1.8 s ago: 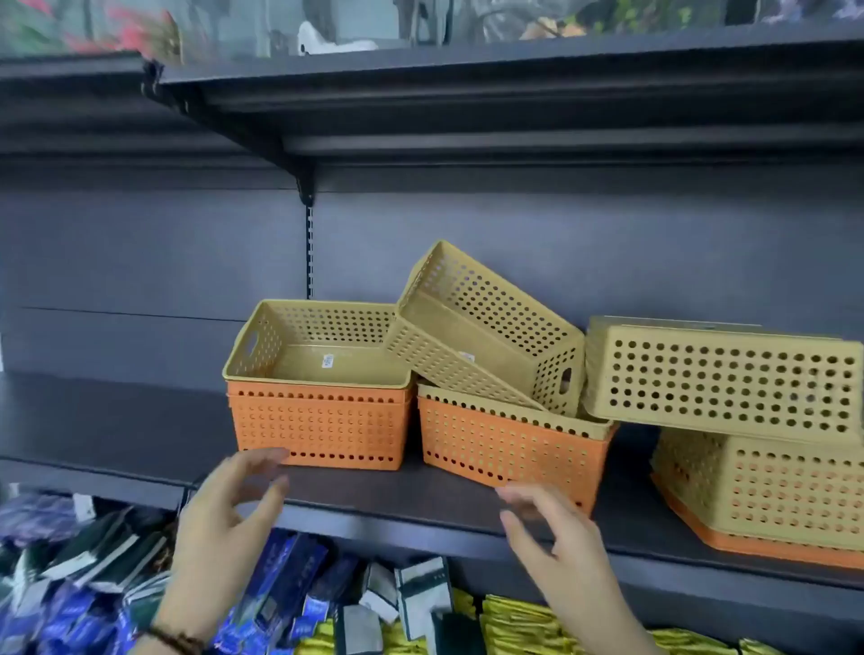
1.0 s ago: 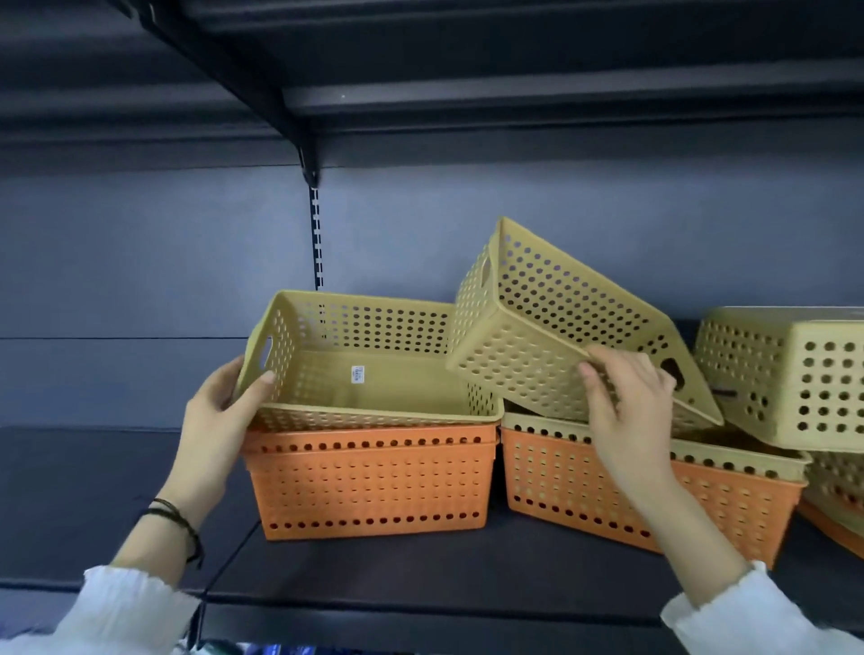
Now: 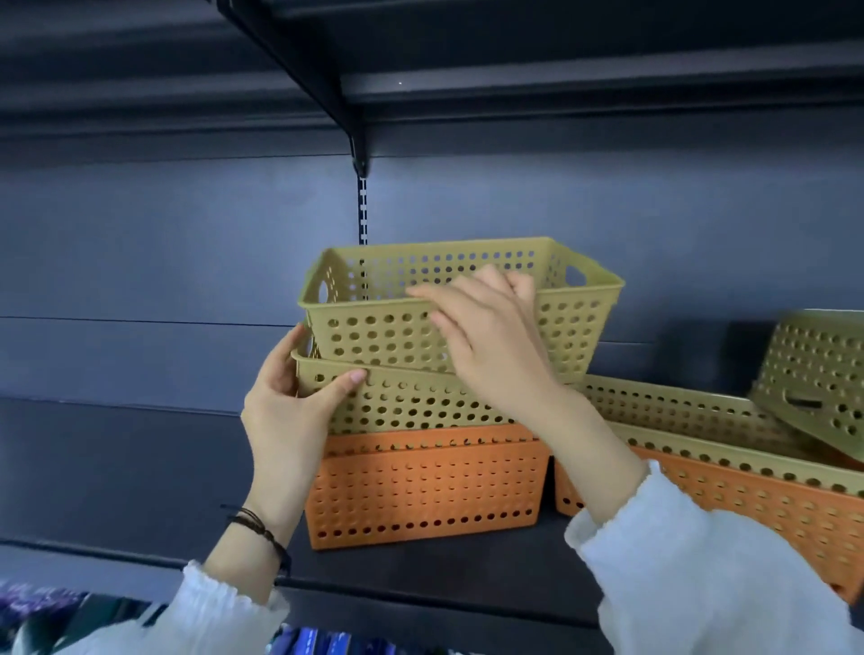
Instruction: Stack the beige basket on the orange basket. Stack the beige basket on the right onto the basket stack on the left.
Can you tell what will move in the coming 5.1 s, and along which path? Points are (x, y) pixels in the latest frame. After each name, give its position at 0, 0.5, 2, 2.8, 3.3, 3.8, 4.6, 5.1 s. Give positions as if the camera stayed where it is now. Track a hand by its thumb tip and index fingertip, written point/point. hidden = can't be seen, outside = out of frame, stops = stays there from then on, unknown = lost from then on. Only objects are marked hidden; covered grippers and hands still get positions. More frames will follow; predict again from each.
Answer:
beige perforated basket: (412, 398) (407, 397) (419, 407) (429, 410) stops
beige perforated basket: (456, 308) (415, 310) (426, 382) stops
beige perforated basket: (817, 378) (817, 378) (817, 378) outside (826, 318) (607, 291) (432, 334) (425, 362)
left hand: (366, 370)/(308, 322) (345, 368)/(293, 340) (369, 405)/(321, 353) outside outside/(828, 278) (641, 262)/(553, 174) (323, 286)/(314, 269) (325, 325)/(338, 343)
right hand: (434, 313)/(413, 289) (411, 294)/(390, 268) (580, 411)/(580, 409) outside outside outside/(842, 225) (541, 285)/(520, 289) (513, 319)/(508, 338)

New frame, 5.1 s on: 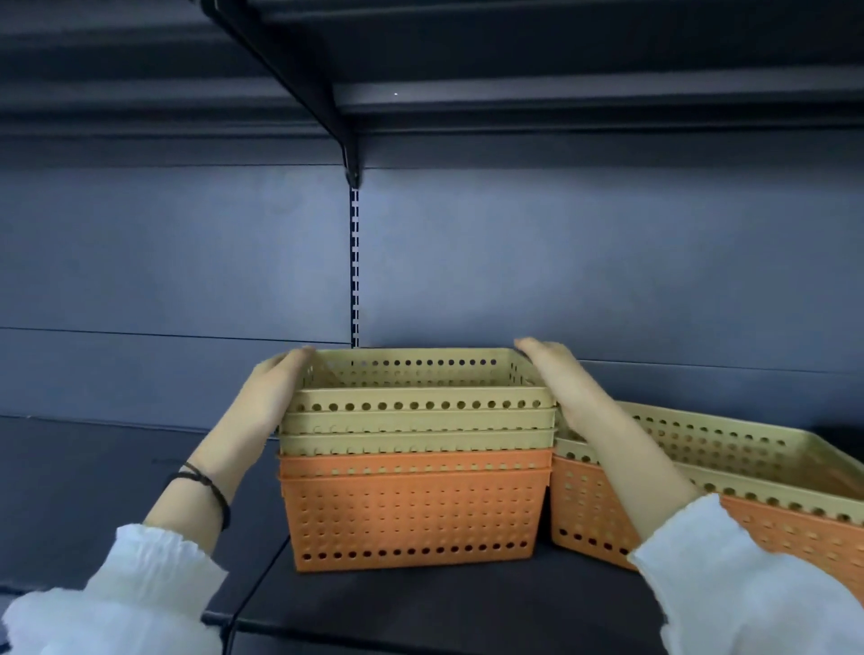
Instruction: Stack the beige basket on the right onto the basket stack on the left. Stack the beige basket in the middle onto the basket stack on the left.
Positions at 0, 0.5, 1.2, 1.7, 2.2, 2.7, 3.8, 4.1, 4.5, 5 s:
beige perforated basket: (417, 443) (417, 443) (417, 443) (417, 443) (417, 443) (417, 443) (401, 431) (394, 409) (467, 393) outside
beige perforated basket: (417, 421) (417, 421) (417, 421) (417, 421) (417, 421) (417, 421) (400, 410) (394, 369) (468, 334) outside
beige perforated basket: (417, 382) (425, 388) (425, 388) (425, 388) (425, 388) (425, 388) (399, 389) (391, 348) (471, 308) outside
beige perforated basket: (715, 456) (715, 456) (767, 468) (780, 366) (570, 284) (419, 328) (401, 357) (393, 310) (471, 261) outside
left hand: (311, 343)/(325, 362) (444, 372)/(446, 362) (680, 484)/(604, 411) (668, 374)/(601, 303) (476, 293)/(432, 219) (313, 326)/(281, 272) (337, 430)/(275, 333) (318, 386)/(255, 297) (376, 349)/(314, 256) (715, 382)/(621, 274)
right hand: (511, 339)/(505, 357) (576, 382)/(560, 381) outside outside (651, 283)/(701, 227) (501, 311)/(539, 261) (465, 439)/(534, 342) (466, 395)/(549, 294) (555, 360)/(674, 240) outside

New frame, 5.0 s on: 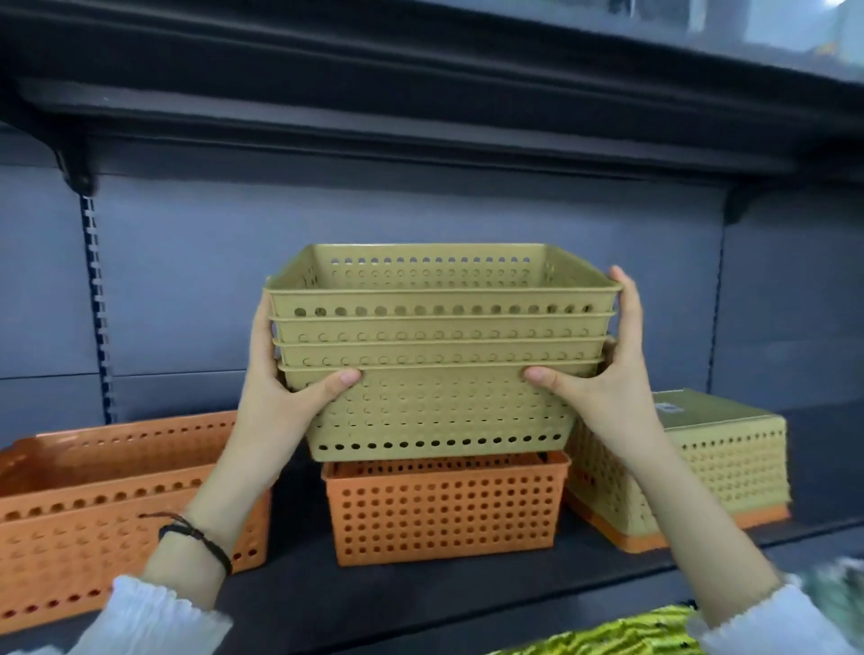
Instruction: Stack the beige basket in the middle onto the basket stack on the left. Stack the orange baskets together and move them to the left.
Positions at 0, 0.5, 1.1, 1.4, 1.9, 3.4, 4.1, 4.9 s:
beige perforated basket: (443, 405) (672, 394) (679, 376) (698, 375) (693, 374) hidden hidden hidden
beige perforated basket: (443, 352) (669, 350) (677, 328) (696, 329) (692, 328) hidden hidden hidden
beige perforated basket: (443, 328) (668, 330) (677, 310) (697, 311) (692, 311) hidden hidden hidden
beige perforated basket: (443, 284) (675, 296) (682, 291) (701, 292) (695, 292) hidden hidden hidden
nested pair of orange baskets: (121, 513) (121, 513) (121, 513) (121, 513) (121, 513) (121, 513) (127, 523) (145, 498)
orange perforated basket: (445, 505) (445, 505) (445, 505) (445, 505) (445, 505) (111, 402) (146, 430) (138, 423)
left hand: (358, 376)/(295, 289) (585, 368)/(505, 301) (574, 421)/(534, 383) (609, 389)/(585, 347) (502, 449)/(468, 431) outside outside (54, 452)/(52, 422)
right hand: (522, 375)/(606, 267) (718, 371)/(786, 280) (722, 342)/(770, 291) (726, 345)/(769, 314) (612, 490)/(589, 445) (225, 385)/(242, 342) (246, 447)/(249, 409) (281, 459)/(268, 435)

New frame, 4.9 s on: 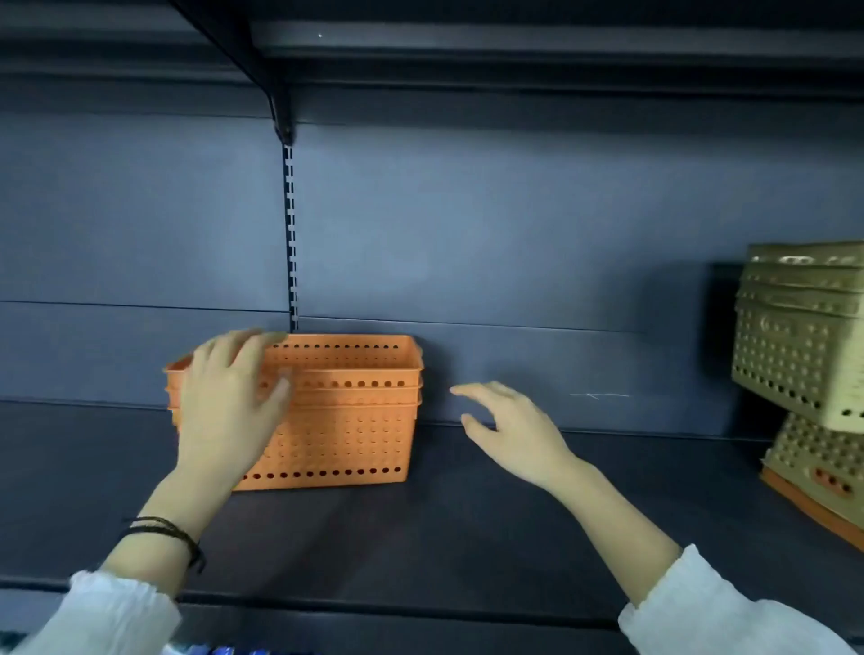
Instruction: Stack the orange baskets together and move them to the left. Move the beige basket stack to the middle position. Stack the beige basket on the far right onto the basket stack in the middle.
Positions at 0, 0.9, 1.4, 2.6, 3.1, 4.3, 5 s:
beige perforated basket: hidden outside outside (686, 485) stops
beige perforated basket: hidden outside outside (688, 434) stops
beige perforated basket: hidden outside outside (689, 413) stops
beige perforated basket: hidden outside outside (701, 384) stops
beige perforated basket: (823, 466) (823, 466) (823, 466) (823, 466) (840, 468) outside (701, 290)
left hand: (284, 376)/(278, 349) outside (805, 414)/(757, 340) (747, 433)/(693, 392) outside outside (692, 199)/(801, 200)
right hand: (465, 414)/(450, 387) outside outside outside outside outside outside

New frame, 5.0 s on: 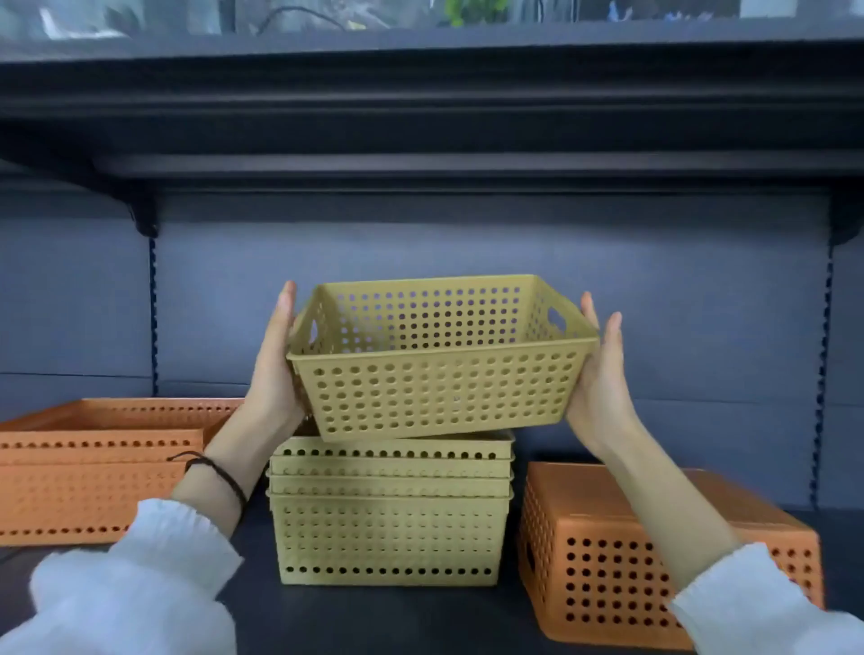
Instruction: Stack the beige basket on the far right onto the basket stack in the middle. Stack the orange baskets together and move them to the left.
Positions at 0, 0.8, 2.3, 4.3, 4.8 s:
beige perforated basket: (440, 358) (398, 409) stops
orange perforated basket: (661, 554) (661, 554) (675, 498) outside (58, 439)
left hand: (301, 296)/(363, 297) (290, 378)/(310, 378) (592, 510)/(555, 475) outside unknown
right hand: (609, 313)/(579, 294) (511, 388)/(497, 383) (862, 535)/outside (137, 584)/(219, 475) (158, 392)/(193, 381)

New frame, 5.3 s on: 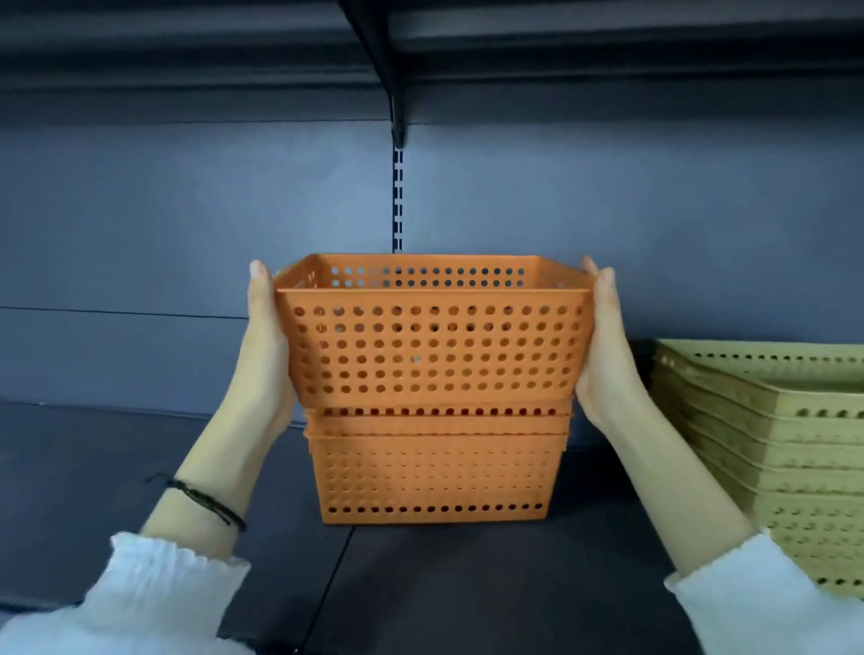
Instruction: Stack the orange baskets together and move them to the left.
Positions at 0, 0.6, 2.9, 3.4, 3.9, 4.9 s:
nested pair of orange baskets: (437, 475) (434, 470) hidden hidden outside outside
orange perforated basket: (437, 412) (436, 404) hidden hidden outside outside
orange perforated basket: (435, 334) (434, 364) hidden hidden outside outside
left hand: (261, 266)/(340, 286) (323, 341)/(346, 335) unknown
right hand: (595, 276)/(561, 269) (558, 348)/(535, 343) unknown

